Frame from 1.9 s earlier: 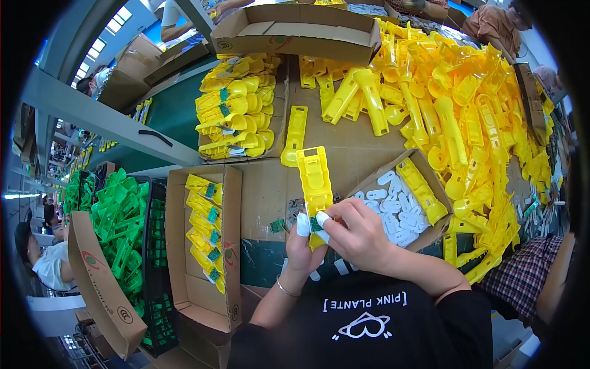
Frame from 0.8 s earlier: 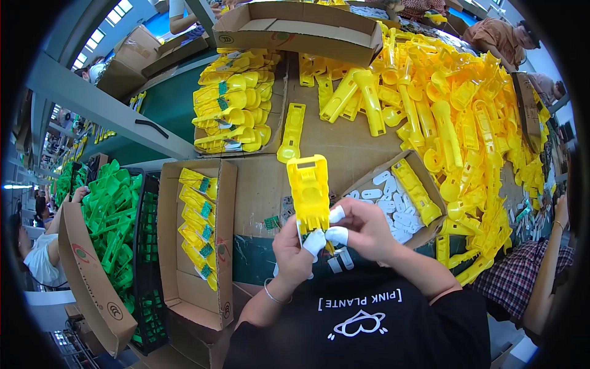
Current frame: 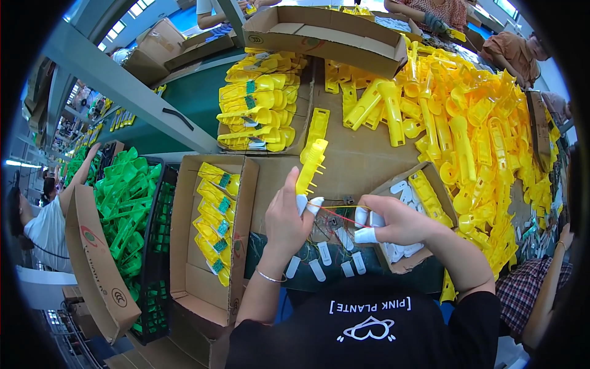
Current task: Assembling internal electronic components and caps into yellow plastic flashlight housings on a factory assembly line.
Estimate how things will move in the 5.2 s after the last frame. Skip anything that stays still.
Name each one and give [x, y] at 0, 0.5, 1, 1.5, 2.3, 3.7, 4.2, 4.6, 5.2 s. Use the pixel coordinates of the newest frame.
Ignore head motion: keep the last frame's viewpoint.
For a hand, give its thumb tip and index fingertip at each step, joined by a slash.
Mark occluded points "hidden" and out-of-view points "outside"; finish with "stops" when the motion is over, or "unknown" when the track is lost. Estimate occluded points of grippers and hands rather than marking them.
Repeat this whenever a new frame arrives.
yellow flashlight housing: [309, 172] [304, 173] [312, 181] [329, 186] [335, 189] [347, 231] [296, 215] [207, 193] [207, 193]
yellow flashlight housing: [318, 127] [318, 127] [318, 127] [318, 127] [318, 127] [318, 127] [318, 127] [328, 139] [340, 183]
green circuit board with wired white battery: [309, 203] [304, 202] [316, 214] [335, 222] [338, 225] [338, 261] [293, 250] [209, 205] [209, 205]
small white plastic switch slider: [301, 203] [296, 201] [303, 210] [323, 220] [328, 223] hidden hidden hidden hidden
left hand: [307, 203]/[293, 168] [302, 202]/[290, 169] [334, 218]/[322, 187] [350, 227]/[338, 196] [349, 231]/[337, 200] [344, 266]/[349, 221] [292, 244]/[287, 215] [258, 202]/[246, 182] [347, 216]/[335, 191]
right hand: [359, 237]/[363, 223] [367, 230]/[354, 206] [380, 245]/[360, 184] [357, 225]/[361, 213] [349, 233]/[355, 220] [355, 194]/[350, 174] [315, 197]/[307, 172] [329, 172]/[334, 159] [392, 206]/[386, 199]

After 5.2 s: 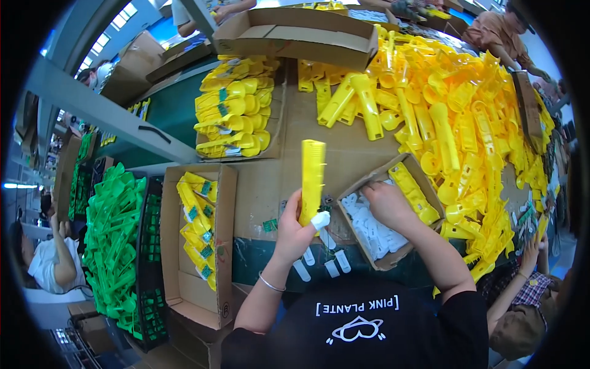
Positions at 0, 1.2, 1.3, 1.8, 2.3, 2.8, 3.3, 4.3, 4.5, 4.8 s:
yellow flashlight housing: [312, 183] [299, 205] [301, 205] [297, 208] [277, 205] [269, 211] [250, 201] [277, 192] [274, 191] [279, 190]
green circuit board with wired white battery: hidden hidden hidden hidden hidden [319, 211] [308, 214] [280, 224] [282, 224] [289, 224]
small white plastic switch slider: hidden [318, 225] [319, 228] [311, 226] [292, 226] [278, 218] [274, 227] hidden hidden hidden
left hand: [323, 215]/[310, 190] [323, 243]/[297, 201] [322, 246]/[299, 204] [299, 235]/[301, 204] [296, 234]/[280, 205] [280, 225]/[284, 211] [284, 235]/[278, 200] [263, 220]/[284, 199] [263, 221]/[283, 199] [269, 223]/[287, 199]
right hand: [373, 200]/[366, 193] [324, 229]/[326, 225] [324, 228]/[326, 223] [315, 225]/[319, 222] [296, 229]/[299, 226] [327, 203]/[319, 201] [313, 214]/[313, 204] [301, 219]/[293, 214] [301, 229]/[296, 222] [307, 235]/[302, 224]

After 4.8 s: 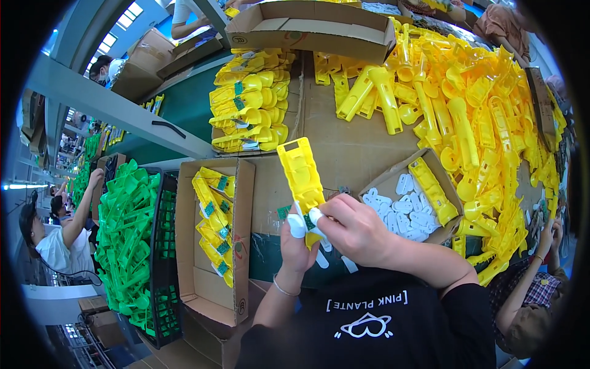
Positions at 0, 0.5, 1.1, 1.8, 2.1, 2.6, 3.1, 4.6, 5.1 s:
yellow flashlight housing: [302, 186] [313, 190] [287, 176] [305, 180] [303, 183] [296, 191] [312, 194] [198, 220] hidden
yellow flashlight housing: [387, 100] [387, 100] [387, 100] [387, 100] [387, 100] [387, 100] [387, 100] [386, 93] [341, 193]
yellow flashlight housing: [355, 96] [355, 96] [355, 96] [355, 96] [355, 96] [355, 96] [355, 96] [354, 97] [327, 144]
green circuit board with wired white battery: [311, 221] [322, 228] [306, 200] [315, 217] [320, 223] [317, 222] [311, 220] [203, 227] hidden
left hand: [291, 220]/[308, 195] [330, 229]/[325, 201] [302, 206]/[298, 174] [330, 220]/[322, 189] [336, 224]/[319, 186] [336, 225]/[312, 201] [287, 213]/[324, 200] [205, 214]/[177, 206] [338, 228]/[325, 203]
right hand: [329, 232]/[325, 221] [340, 227]/[337, 206] [337, 246]/[331, 222] [343, 218]/[352, 199] [335, 234]/[341, 212] [327, 237]/[341, 212] [373, 186]/[368, 176] [388, 122]/[398, 101] [414, 204]/[403, 192]

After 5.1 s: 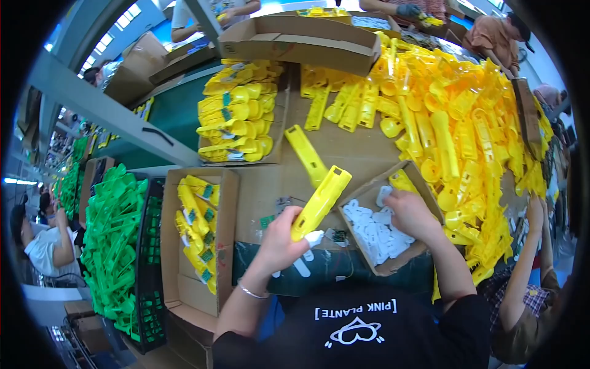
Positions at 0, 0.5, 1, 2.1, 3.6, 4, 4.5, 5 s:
yellow flashlight housing: [320, 203] [307, 200] [287, 205] [268, 208] [298, 198] [299, 197] [311, 200] [312, 194]
green circuit board with wired white battery: hidden hidden hidden [316, 200] [299, 229] [301, 228] [307, 230] [313, 229]
small white plastic switch slider: [383, 195] [358, 195] [307, 221] [274, 215] hidden hidden hidden hidden
left hand: [318, 237]/[305, 213] [318, 230]/[295, 205] [309, 233]/[284, 203] [274, 223]/[278, 211] [285, 225]/[304, 206] [284, 225]/[305, 208] [294, 225]/[312, 208] [307, 227]/[314, 204]
right hand: [393, 213]/[383, 201] [361, 204]/[356, 202] [309, 219]/[309, 216] [328, 203]/[327, 201] [314, 225]/[315, 218] [317, 239]/[316, 230] [324, 246]/[323, 235] [328, 240]/[328, 229]

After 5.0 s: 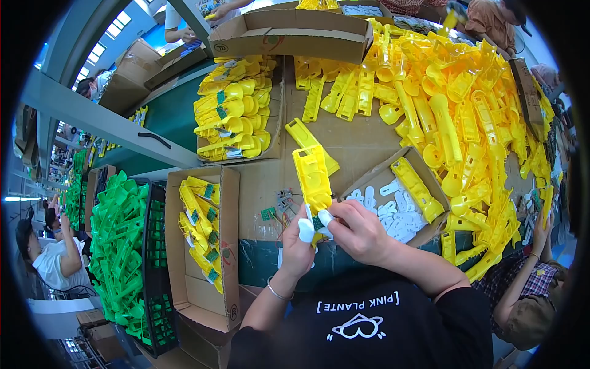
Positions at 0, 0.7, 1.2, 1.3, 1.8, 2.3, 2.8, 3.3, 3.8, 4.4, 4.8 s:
yellow flashlight housing: [314, 187] [308, 191] [289, 179] [282, 180] [290, 187] [297, 195] [298, 196] [308, 195] [308, 194] [304, 193] [289, 201]
green circuit board with wired white battery: [317, 222] [313, 229] [292, 215] [290, 216] [309, 226] [298, 222] [298, 225] [303, 229] [305, 227] [303, 229] [295, 236]
small white plastic switch slider: hidden [300, 223] [286, 213] [279, 216] [298, 226] hidden hidden hidden hidden hidden hidden
left hand: [311, 220]/[317, 197] [320, 224]/[316, 202] [299, 216]/[280, 179] [303, 221]/[289, 185] [329, 228]/[308, 201] [284, 223]/[313, 204] [269, 213]/[313, 209] [281, 223]/[310, 202] [287, 223]/[313, 203] [283, 220]/[309, 200] [262, 222]/[310, 217]
right hand: [333, 232]/[332, 222] [330, 228]/[325, 207] [366, 211]/[355, 205] [370, 182]/[363, 175] [317, 235]/[332, 214] [346, 202]/[344, 188] [355, 205]/[351, 183] [324, 242]/[322, 227] [325, 244]/[323, 230] [323, 240]/[320, 230] [333, 230]/[320, 211]

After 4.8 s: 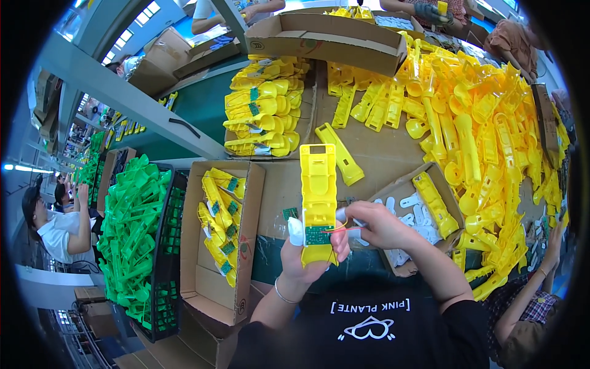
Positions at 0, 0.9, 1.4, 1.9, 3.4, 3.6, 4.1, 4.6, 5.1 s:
yellow flashlight housing: [319, 200] [335, 204] [341, 227] [300, 212] [232, 189] stops
yellow flashlight housing: [340, 153] [340, 153] [340, 153] [340, 153] [329, 205] [325, 209] [276, 200] [289, 203] [282, 200]
green circuit board with wired white battery: [318, 235] [333, 234] [335, 258] [301, 245] [231, 190] stops
small white plastic switch slider: hidden [323, 228] hidden hidden hidden hidden hidden [224, 190] [224, 190]
small white plastic switch slider: hidden hidden hidden hidden [347, 222] [340, 226] [282, 210] [296, 213] [291, 209]
left hand: [289, 219]/[336, 218] [339, 236]/[335, 205] [343, 261]/[342, 217] [302, 240]/[298, 210] [340, 231]/[324, 191] [343, 242]/[321, 195] [293, 220]/[285, 197] [302, 220]/[295, 200] [299, 217]/[287, 195]
right hand: [353, 234]/[343, 214] [375, 179]/[373, 176] [361, 189]/[346, 172] [321, 184]/[316, 159] [354, 223]/[354, 208] [343, 227]/[345, 216] [346, 187]/[346, 187] [344, 198]/[341, 191] [345, 197]/[344, 194]

